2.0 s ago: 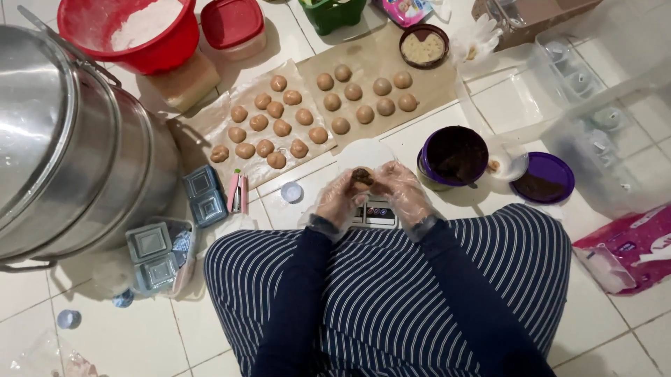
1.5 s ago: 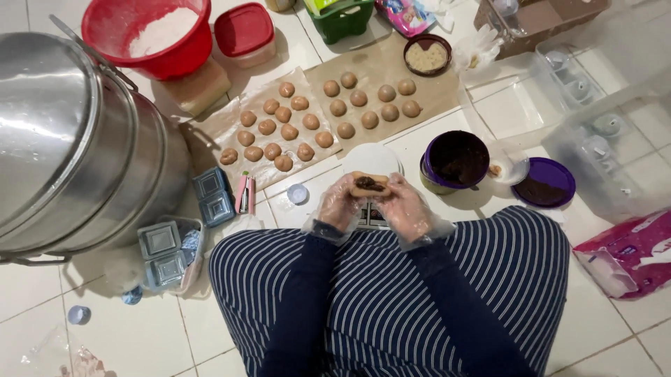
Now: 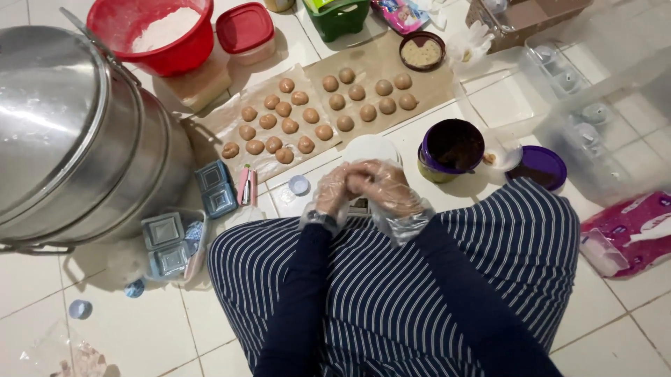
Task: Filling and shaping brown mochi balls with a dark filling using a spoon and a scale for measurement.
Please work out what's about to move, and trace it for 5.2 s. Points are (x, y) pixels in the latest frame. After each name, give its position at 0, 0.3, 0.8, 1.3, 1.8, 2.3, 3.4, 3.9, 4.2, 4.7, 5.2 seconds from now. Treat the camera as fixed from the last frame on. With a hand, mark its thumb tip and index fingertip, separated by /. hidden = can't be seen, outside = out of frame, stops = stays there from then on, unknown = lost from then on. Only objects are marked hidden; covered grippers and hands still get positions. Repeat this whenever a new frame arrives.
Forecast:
brown mochi dough ball: (358, 178) (365, 173) (368, 167) (367, 167) (359, 167) (362, 174) (360, 174) (358, 169) (362, 177) (365, 166) (352, 164)
left hand: (354, 165)/(354, 164) (359, 169)/(363, 156) (370, 130)/(381, 135) (347, 150)/(372, 157) (351, 147)/(372, 164) (352, 159)/(365, 174) (356, 151)/(371, 169) (350, 151)/(367, 166) (360, 157)/(371, 174) (344, 149)/(376, 166) (346, 148)/(364, 146)
right hand: (352, 179)/(347, 164) (356, 168)/(362, 162) (356, 167)/(361, 164) (364, 156)/(368, 154) (353, 164)/(357, 159) (363, 164)/(360, 157) (358, 167)/(355, 158) (359, 168)/(361, 160) (361, 166)/(361, 157) (363, 160)/(366, 146) (358, 161)/(360, 141)

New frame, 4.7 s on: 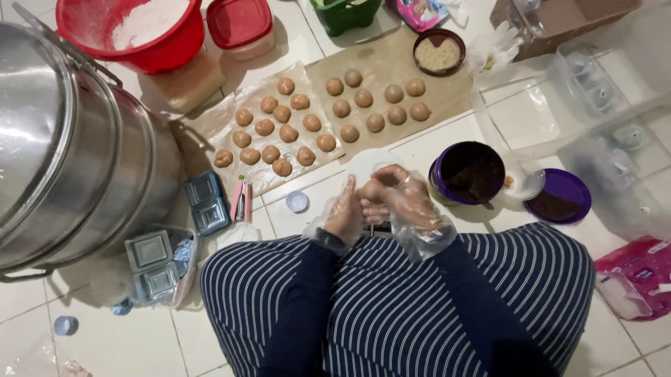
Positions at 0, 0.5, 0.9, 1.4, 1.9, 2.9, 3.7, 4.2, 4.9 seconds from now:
brown mochi dough ball: (371, 192) (358, 190) (391, 96) (380, 75) stops
brown mochi dough ball: (326, 142) (326, 142) (326, 142) (326, 142) (339, 148) (364, 196) (368, 182) (370, 184) (373, 185)
left hand: (348, 171)/(384, 188) (351, 167)/(371, 165) (282, 145)/(305, 131) (261, 149)/(272, 134) (268, 150)/(277, 140) (369, 179)/(370, 182) (374, 179)/(380, 182) (421, 159)/(426, 167) (470, 188)/(460, 176)
right hand: (370, 187)/(374, 171) (364, 191)/(367, 167) (381, 100)/(387, 86) (362, 77)/(386, 50) (343, 153)/(332, 141) (359, 210)/(364, 190) (376, 179)/(373, 161) (472, 181)/(480, 174) (476, 193)/(475, 199)

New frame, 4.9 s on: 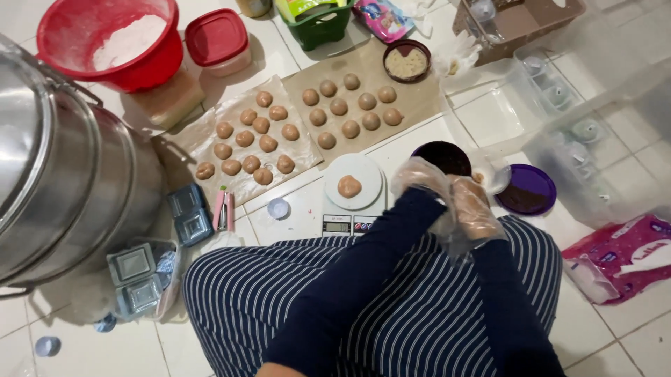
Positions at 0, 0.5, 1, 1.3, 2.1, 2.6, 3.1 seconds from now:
metal spoon: hidden hidden hidden (442, 147) (435, 132) (436, 135) (423, 136)
metal spoon coated in dark filling: hidden hidden hidden (470, 173) (459, 175) (456, 183) (444, 192)
left hand: (439, 183)/(430, 173) (434, 200)/(431, 195) (435, 187)/(438, 187) (418, 163)/(419, 165) (444, 161)/(430, 160) (444, 166)/(427, 168) (436, 165)/(417, 169)
right hand: (442, 187)/(443, 193) (462, 183)/(465, 197) (493, 171)/(483, 171) (507, 166)/(489, 168) (475, 163)/(455, 161) (478, 175)/(458, 171) (457, 204)/(445, 194)

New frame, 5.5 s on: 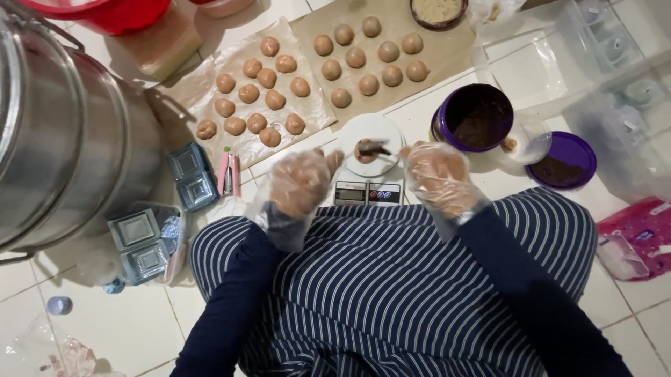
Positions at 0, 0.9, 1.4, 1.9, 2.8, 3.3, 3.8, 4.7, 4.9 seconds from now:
brown mochi dough ball: (366, 152) (366, 152) (362, 155) (366, 147) (366, 136) (355, 152) (359, 156) stops
metal spoon: (347, 156) (506, 146) stops
metal spoon coated in dark filling: (390, 152) (494, 146) stops
left hand: (327, 157)/(322, 166) (334, 138)/(340, 125) (354, 154)/(353, 153) (355, 140)/(355, 135) (356, 129)/(362, 121) (354, 127)/(365, 132) (360, 128)/(371, 143) (337, 117)/(380, 124) (315, 130)/(371, 122)
right hand: (431, 156)/(425, 156) (393, 154)/(391, 145) (370, 154)/(372, 150) (376, 143)/(380, 141) (363, 141)/(370, 134) (355, 147)/(359, 140) (356, 155)/(357, 146) (344, 160)/(346, 144) (345, 159)/(351, 149)

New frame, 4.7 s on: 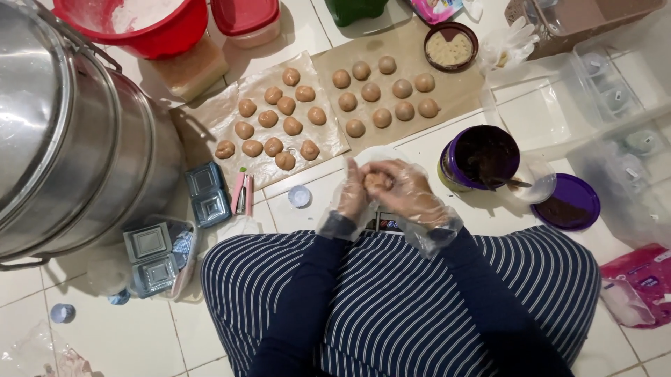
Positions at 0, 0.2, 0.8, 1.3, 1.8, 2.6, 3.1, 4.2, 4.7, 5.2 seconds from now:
brown mochi dough ball: (377, 182) (376, 184) (375, 185) (377, 179) (377, 184) (373, 183) (346, 144) (327, 141) stops
brown mochi dough ball: (317, 115) (317, 115) (317, 115) (317, 115) (317, 115) (317, 115) (317, 115) (307, 107) (353, 175) (373, 193)
left hand: (357, 147)/(395, 154) (334, 158)/(387, 152) (368, 153)/(387, 170) (365, 156)/(386, 171) (374, 147)/(403, 168) (363, 152)/(385, 177) (292, 138)/(334, 155) (296, 128)/(300, 130) (351, 157)/(349, 158) (363, 162)/(362, 162)
right hand: (361, 186)/(363, 172) (362, 186)/(368, 176) (368, 184)/(369, 167) (381, 172)/(375, 166) (379, 178)/(377, 171) (370, 178)/(371, 173) (335, 156)/(336, 134) (304, 107)/(313, 108) (356, 181)/(359, 162) (372, 189)/(380, 184)

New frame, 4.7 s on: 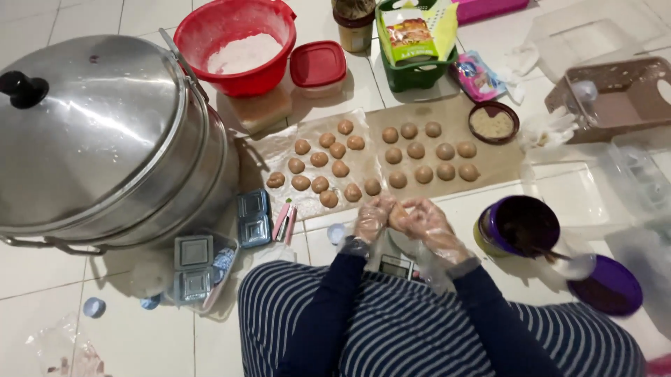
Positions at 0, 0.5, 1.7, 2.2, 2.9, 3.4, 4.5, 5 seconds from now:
brown mochi dough ball: (397, 216) (419, 235) (442, 223) (442, 223) (442, 223) (442, 223) hidden hidden
left hand: (395, 200)/(392, 201) (409, 205)/(407, 206) (555, 226)/(526, 224) (515, 231)/(503, 226) (562, 222)/(511, 221) (501, 186)/(543, 184) (468, 165)/(490, 149) (525, 186)/(514, 191)
right hand: (402, 222)/(406, 205) (421, 230)/(426, 228) (565, 236)/(564, 222) (541, 231)/(543, 236) (577, 215)/(597, 206) outside/(634, 183) (482, 246)/(503, 201) (540, 251)/(541, 218)

